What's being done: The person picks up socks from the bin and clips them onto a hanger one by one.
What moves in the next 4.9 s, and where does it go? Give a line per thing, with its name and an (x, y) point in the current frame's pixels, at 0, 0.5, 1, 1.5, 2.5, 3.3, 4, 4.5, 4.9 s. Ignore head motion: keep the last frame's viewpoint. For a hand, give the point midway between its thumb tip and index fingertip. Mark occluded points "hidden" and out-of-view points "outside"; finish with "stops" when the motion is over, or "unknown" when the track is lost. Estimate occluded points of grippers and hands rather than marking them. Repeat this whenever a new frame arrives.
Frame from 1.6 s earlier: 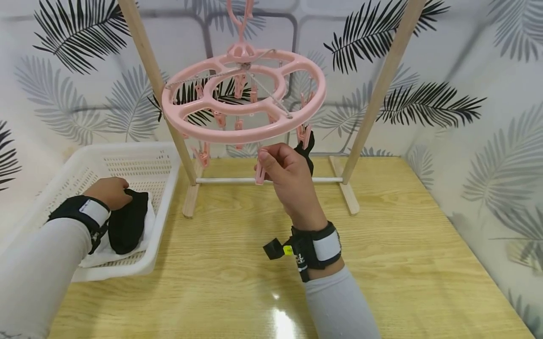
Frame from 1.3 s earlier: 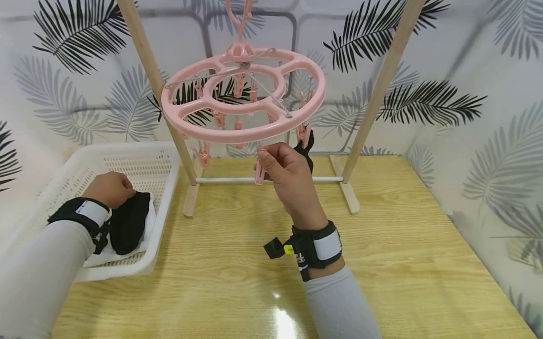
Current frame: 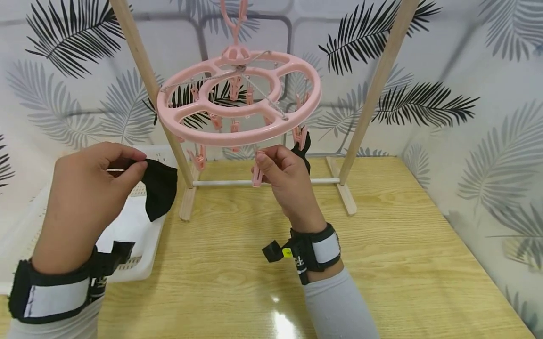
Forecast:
plain black sock: (160, 188) (242, 212) (257, 214) (256, 208) (256, 206) (259, 208) (265, 201) (275, 190) (277, 188)
left hand: (157, 163) (227, 182) (247, 188) (249, 184) (243, 175) (192, 129) (199, 139) (205, 139) (209, 136)
right hand: (260, 159) (261, 158) (261, 158) (260, 158) (257, 156) (262, 151) (269, 149) (282, 146) (286, 145)

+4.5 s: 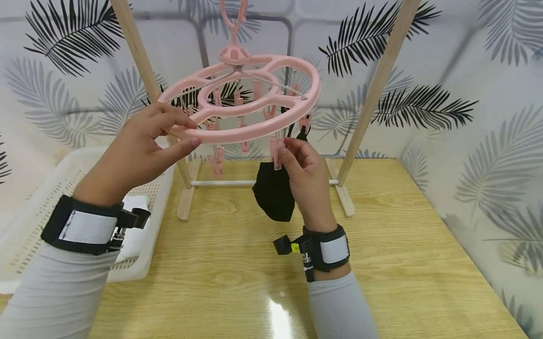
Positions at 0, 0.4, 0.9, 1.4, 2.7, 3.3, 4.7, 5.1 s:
plain black sock: (274, 192) (276, 190) (284, 185) (300, 167) stops
left hand: (204, 140) (208, 137) (212, 138) (216, 138) (228, 145) (227, 145) (139, 194) (138, 202)
right hand: (281, 147) (285, 147) (296, 145) (244, 156) (249, 163) stops

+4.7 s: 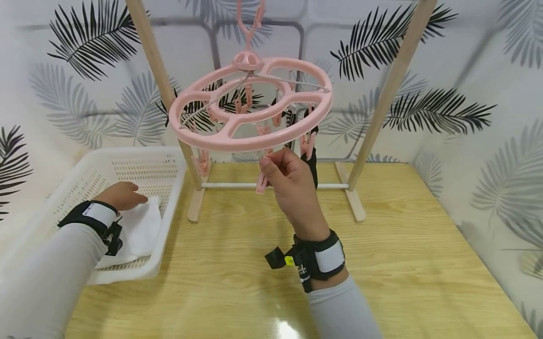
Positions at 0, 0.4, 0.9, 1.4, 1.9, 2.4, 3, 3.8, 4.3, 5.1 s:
white sock: (141, 231) (141, 231) (144, 230) (144, 226) (150, 196) (168, 194) (239, 235) (256, 218) (255, 221) (255, 216)
left hand: (153, 192) (152, 200) (153, 199) (159, 190) (157, 165) (181, 173) (247, 195) (251, 188) (250, 184) (245, 182)
right hand: (265, 163) (263, 163) (263, 164) (264, 163) (263, 163) (261, 164) (264, 164) (261, 167) (259, 168) (254, 169)

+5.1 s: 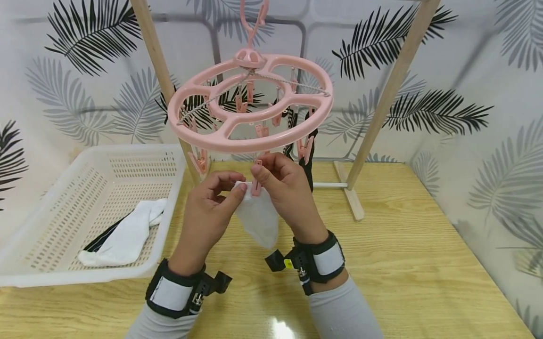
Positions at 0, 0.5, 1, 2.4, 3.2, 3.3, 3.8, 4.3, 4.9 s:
white sock: (258, 214) (256, 213) (261, 212) (278, 204) (300, 196) (303, 196) (322, 178) stops
left hand: (248, 180) (222, 177) (200, 163) (205, 140) (229, 144) (231, 145) (240, 145) (242, 146) (246, 148)
right hand: (257, 166) (257, 165) (263, 163) (280, 155) (309, 150) (307, 155) (263, 159) (257, 166) (263, 162)

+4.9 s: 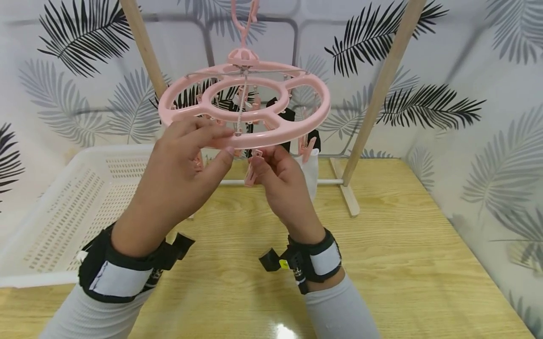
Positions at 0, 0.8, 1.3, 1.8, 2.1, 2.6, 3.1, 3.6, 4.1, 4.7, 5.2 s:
white sock: (140, 222) (140, 222) (140, 222) (142, 232) (146, 226) (145, 208) (156, 184) (219, 208) (249, 225) (246, 219) (246, 219)
left hand: (237, 146) (160, 121) (161, 185) (162, 199) (156, 195) (156, 177) (149, 164) (222, 194) (254, 198) (255, 191) (251, 187)

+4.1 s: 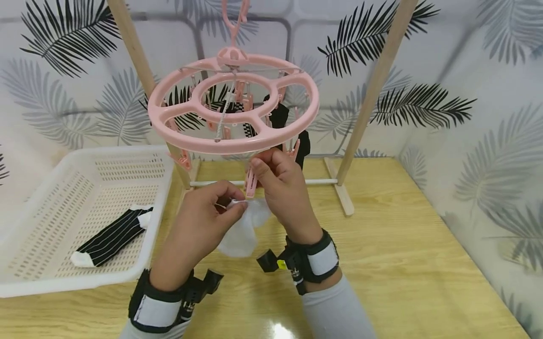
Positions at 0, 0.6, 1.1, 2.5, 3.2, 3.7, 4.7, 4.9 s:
white sock: (241, 231) (239, 225) (239, 225) (248, 220) (255, 215) (272, 204) (273, 216) (273, 216)
left hand: (248, 200) (249, 193) (245, 189) (174, 130) (186, 149) (201, 151) (215, 153) (218, 152)
right hand: (255, 163) (254, 164) (249, 163) (254, 159) (262, 159) (274, 153) (257, 170) (240, 168)

